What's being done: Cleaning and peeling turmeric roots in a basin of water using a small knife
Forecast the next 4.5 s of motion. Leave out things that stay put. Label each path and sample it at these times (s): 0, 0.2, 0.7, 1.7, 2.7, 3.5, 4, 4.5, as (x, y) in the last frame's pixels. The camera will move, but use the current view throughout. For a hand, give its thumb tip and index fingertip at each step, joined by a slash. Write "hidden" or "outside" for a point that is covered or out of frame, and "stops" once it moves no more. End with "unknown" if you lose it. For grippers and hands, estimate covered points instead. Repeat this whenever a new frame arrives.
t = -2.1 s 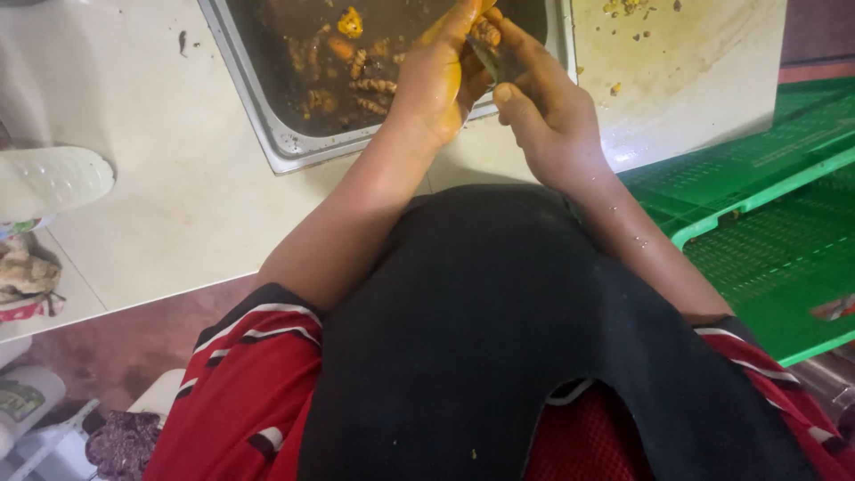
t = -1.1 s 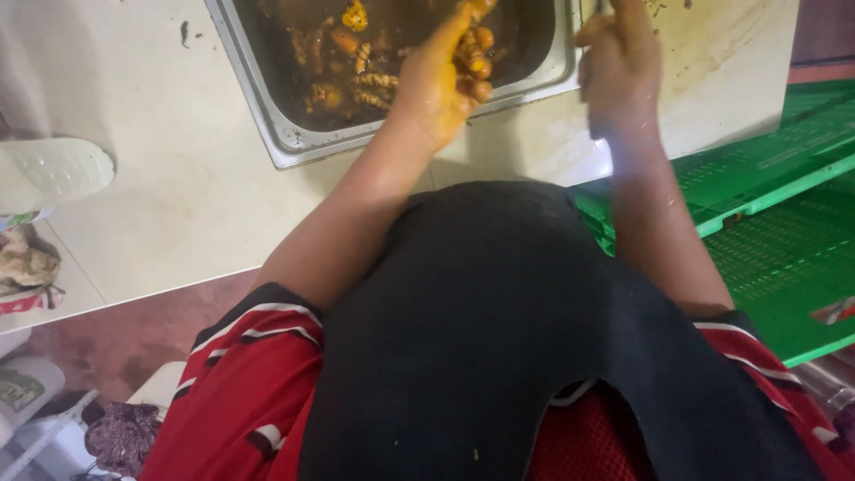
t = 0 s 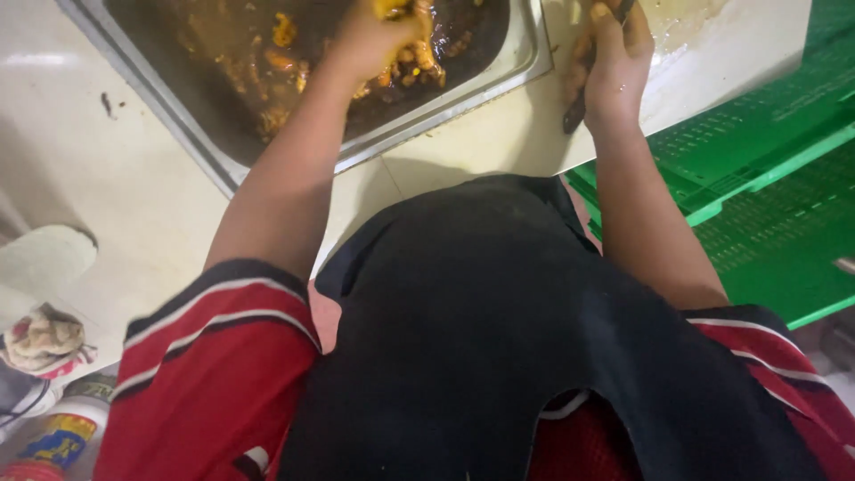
small black-handled knife: (608, 40) (605, 45) (605, 45) (459, 127) (467, 100) (510, 113) (440, 144) (468, 137)
long turmeric root with an orange tip: (419, 40) (386, 50) (358, 85) (382, 139) (412, 112) (365, 115) (369, 119) (374, 118)
left hand: (419, 27)/(423, 16) (363, 16)/(377, 3) (371, 79)/(386, 38) (391, 161)/(376, 152) (419, 148)/(437, 79) (368, 64)/(370, 59) (385, 75)/(394, 68) (397, 82)/(407, 59)
right hand: (602, 12)/(599, 26) (599, 16)/(593, 13) (595, 25)/(585, 7) (429, 140)/(415, 120) (445, 111)/(449, 100) (515, 92)/(472, 46) (432, 152)/(417, 83) (461, 123)/(441, 66)

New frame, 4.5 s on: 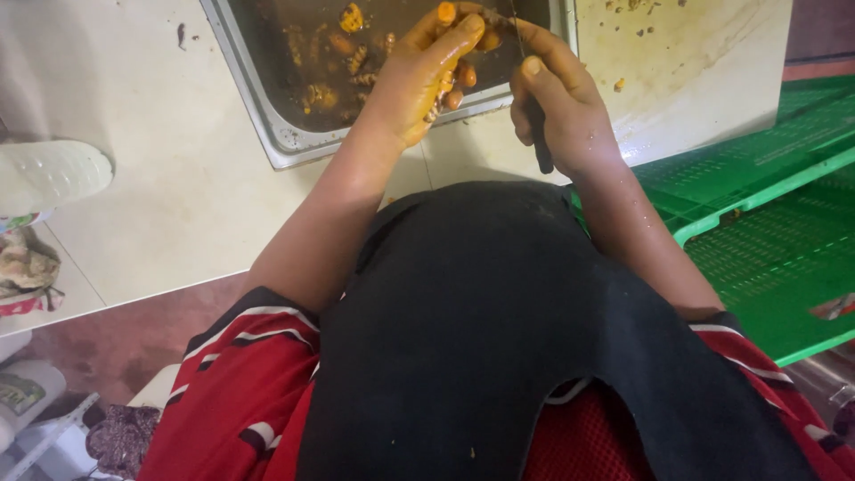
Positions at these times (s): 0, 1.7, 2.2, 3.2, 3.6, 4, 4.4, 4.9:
small black-handled knife: (528, 87) (682, 22) (678, 45) (674, 51) (678, 45) (677, 48) (669, 49) (667, 50)
left hand: (478, 26)/(483, 19) outside (354, 25)/(351, 33) (405, 51)/(398, 58) (449, 50)/(430, 39) unknown
right hand: (529, 65)/(514, 25) (692, 1)/outside (698, 14)/(679, 23) (701, 10)/(679, 26) (704, 5)/(680, 19) (702, 11)/(679, 27) (701, 21)/(668, 33) (699, 21)/(663, 41)

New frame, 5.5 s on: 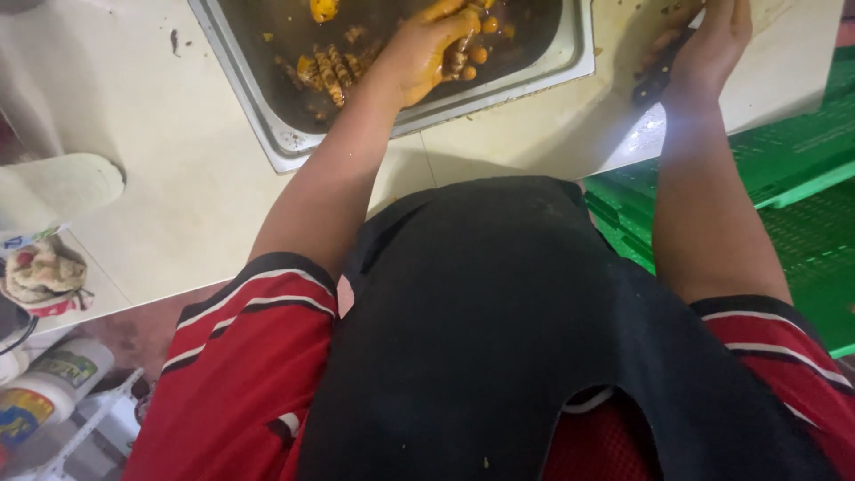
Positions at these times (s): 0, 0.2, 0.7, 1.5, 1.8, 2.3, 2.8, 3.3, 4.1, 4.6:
slender ridged turmeric root: (462, 45) (464, 36) (449, 40) (432, 25) (433, 14) (435, 13) (438, 11) (419, 23) hidden hidden
left hand: (474, 19)/(484, 6) (471, 20)/(486, 6) (454, 5)/(476, 21) outside/(445, 41) (444, 45)/(445, 9) outside/(434, 48) (440, 37)/outside outside/(425, 54) (441, 57)/(426, 44) (451, 56)/(461, 37)
right hand: outside/(693, 5) outside/(691, 7) outside/(693, 10) outside outside outside outside outside outside/(697, 5) outside/(700, 1)

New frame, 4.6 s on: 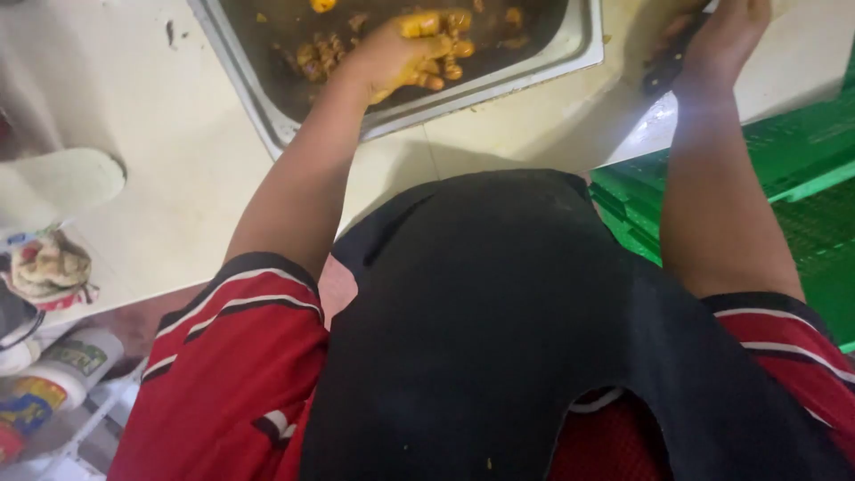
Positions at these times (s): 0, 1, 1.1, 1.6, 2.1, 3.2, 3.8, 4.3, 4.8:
small black-handled knife: (703, 16) (495, 85) (495, 83) (496, 81) (503, 77) (475, 103) (475, 91) (634, 27) (488, 90)
thick ridged turmeric root: (450, 48) (460, 16) (463, 19) (468, 18) (471, 29) (442, 12) (452, 12) (425, 28) (448, 27)
left hand: (451, 46)/(462, 26) outside outside (455, 3)/outside (446, 2)/outside outside outside outside/(434, 13) outside/(453, 21)
right hand: outside (483, 97)/(479, 15) (482, 94)/(481, 12) (484, 92)/(488, 15) (498, 86)/(485, 21) (467, 114)/(460, 46) (468, 95)/(457, 40) outside (484, 104)/(483, 17)

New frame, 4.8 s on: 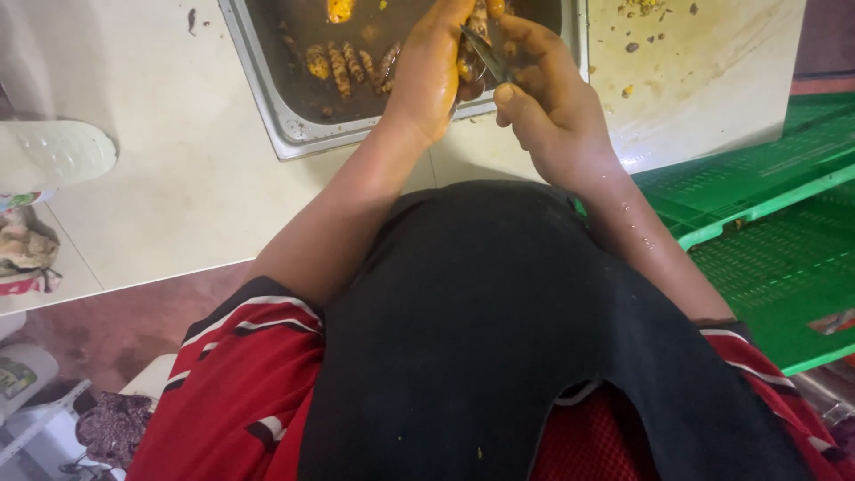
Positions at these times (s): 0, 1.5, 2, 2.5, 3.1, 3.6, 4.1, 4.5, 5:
small black-handled knife: (509, 86) (507, 105) (517, 90) (511, 103) (511, 96) (507, 91) (628, 65) (654, 60) (661, 59)
thick ridged turmeric root: (477, 29) (488, 33) (486, 50) (486, 44) (485, 32) (483, 30) hidden hidden hidden
left hand: outside/(481, 26) outside/(489, 20) outside/(512, 23) outside/(506, 29) outside/(482, 23) outside/(482, 25) (434, 11)/(427, 34) (467, 19)/(451, 24) outside
right hand: (505, 96)/(509, 23) (498, 110)/(502, 62) (518, 94)/(508, 55) (504, 109)/(501, 56) (507, 106)/(500, 52) (510, 98)/(500, 38) (652, 17)/(637, 30) (653, 34)/(647, 21) (650, 49)/(649, 30)

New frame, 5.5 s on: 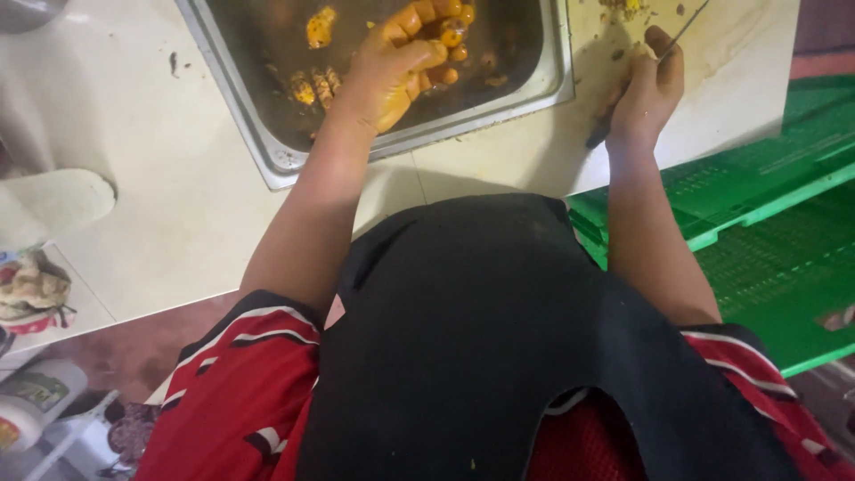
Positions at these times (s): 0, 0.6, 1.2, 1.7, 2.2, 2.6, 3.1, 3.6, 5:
small black-handled knife: (651, 69) (502, 118) (509, 117) (507, 114) (533, 98) (627, 67) (506, 109) (519, 107) (512, 114)
small stubby turmeric root: (450, 35) (477, 56) (490, 72) (486, 77) (484, 75) (471, 64) (483, 66) (487, 65) (489, 75)
left hand: (444, 50)/(454, 12) (475, 75)/(480, 29) (489, 87)/(495, 47) (480, 86)/(489, 48) (478, 88)/(485, 47) (469, 79)/(472, 38) (488, 82)/(485, 48) (486, 82)/(484, 46) (474, 87)/(493, 64)
right hand: (642, 55)/(646, 32) (498, 125)/(511, 41) (502, 123)/(512, 65) (504, 123)/(504, 69) (531, 88)/(539, 42) (631, 52)/(630, 9) (504, 116)/(505, 54) (520, 111)/(521, 47) (511, 121)/(507, 63)

